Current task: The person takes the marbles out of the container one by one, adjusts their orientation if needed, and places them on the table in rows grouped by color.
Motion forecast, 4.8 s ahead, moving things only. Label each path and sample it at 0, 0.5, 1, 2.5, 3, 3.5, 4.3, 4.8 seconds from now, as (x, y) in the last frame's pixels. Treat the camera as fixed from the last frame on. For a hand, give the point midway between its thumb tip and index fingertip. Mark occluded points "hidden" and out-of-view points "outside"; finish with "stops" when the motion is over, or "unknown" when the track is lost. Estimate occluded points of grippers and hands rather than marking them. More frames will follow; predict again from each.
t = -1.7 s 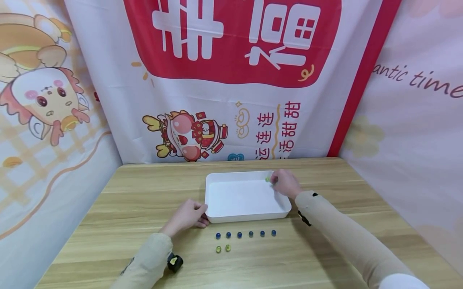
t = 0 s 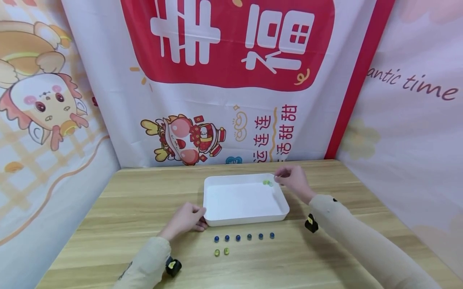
yellow-green glass marble: (275, 178) (272, 182) (262, 197) (239, 250) stops
right hand: (272, 176) (269, 180) (259, 196) (236, 247) stops

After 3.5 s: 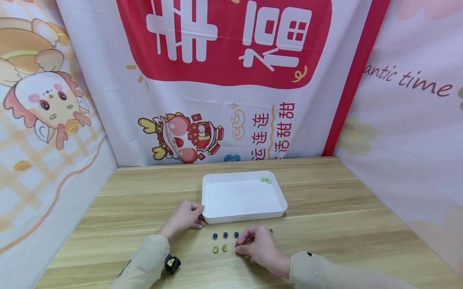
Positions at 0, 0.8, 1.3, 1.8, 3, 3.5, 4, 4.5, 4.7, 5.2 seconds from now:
right hand: (234, 247) (234, 246) (234, 246) (234, 246) (235, 248) (236, 248) (241, 234) (268, 191) (274, 181) (273, 176)

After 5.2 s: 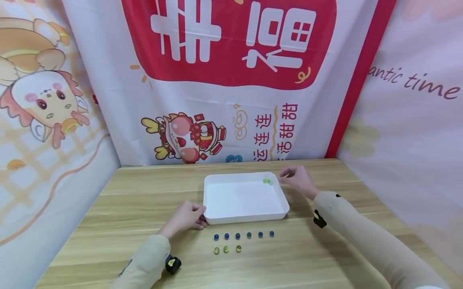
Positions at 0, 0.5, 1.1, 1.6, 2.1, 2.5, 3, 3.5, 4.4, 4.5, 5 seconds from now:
yellow-green glass marble: hidden hidden (270, 181) (269, 180) (272, 176) (276, 174) (279, 176) (273, 179) (257, 213) (257, 217) (253, 232)
right hand: (276, 177) (268, 180) (266, 183) (266, 182) (268, 176) (273, 173) (275, 174) (271, 179) (254, 214) (254, 218) (251, 232)

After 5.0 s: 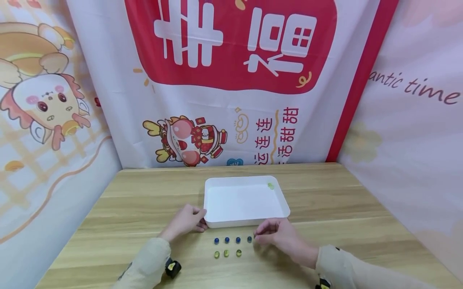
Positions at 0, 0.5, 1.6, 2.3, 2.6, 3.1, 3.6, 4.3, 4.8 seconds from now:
yellow-green glass marble: (255, 236) (254, 247) (251, 251) stops
right hand: (252, 236) (251, 247) (247, 250) (246, 251) (246, 251) (247, 251) (247, 251) (250, 252) (266, 215)

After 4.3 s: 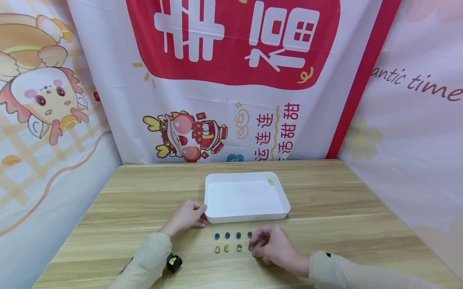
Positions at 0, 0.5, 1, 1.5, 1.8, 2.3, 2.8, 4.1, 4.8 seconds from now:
yellow-green glass marble: (271, 181) (271, 181) (271, 181) (271, 181) (271, 181) (271, 181) (270, 182) (274, 184) (269, 197)
right hand: (250, 248) (266, 212) (274, 185) (273, 181) (271, 182) (268, 183) (268, 184) (269, 183) (264, 197)

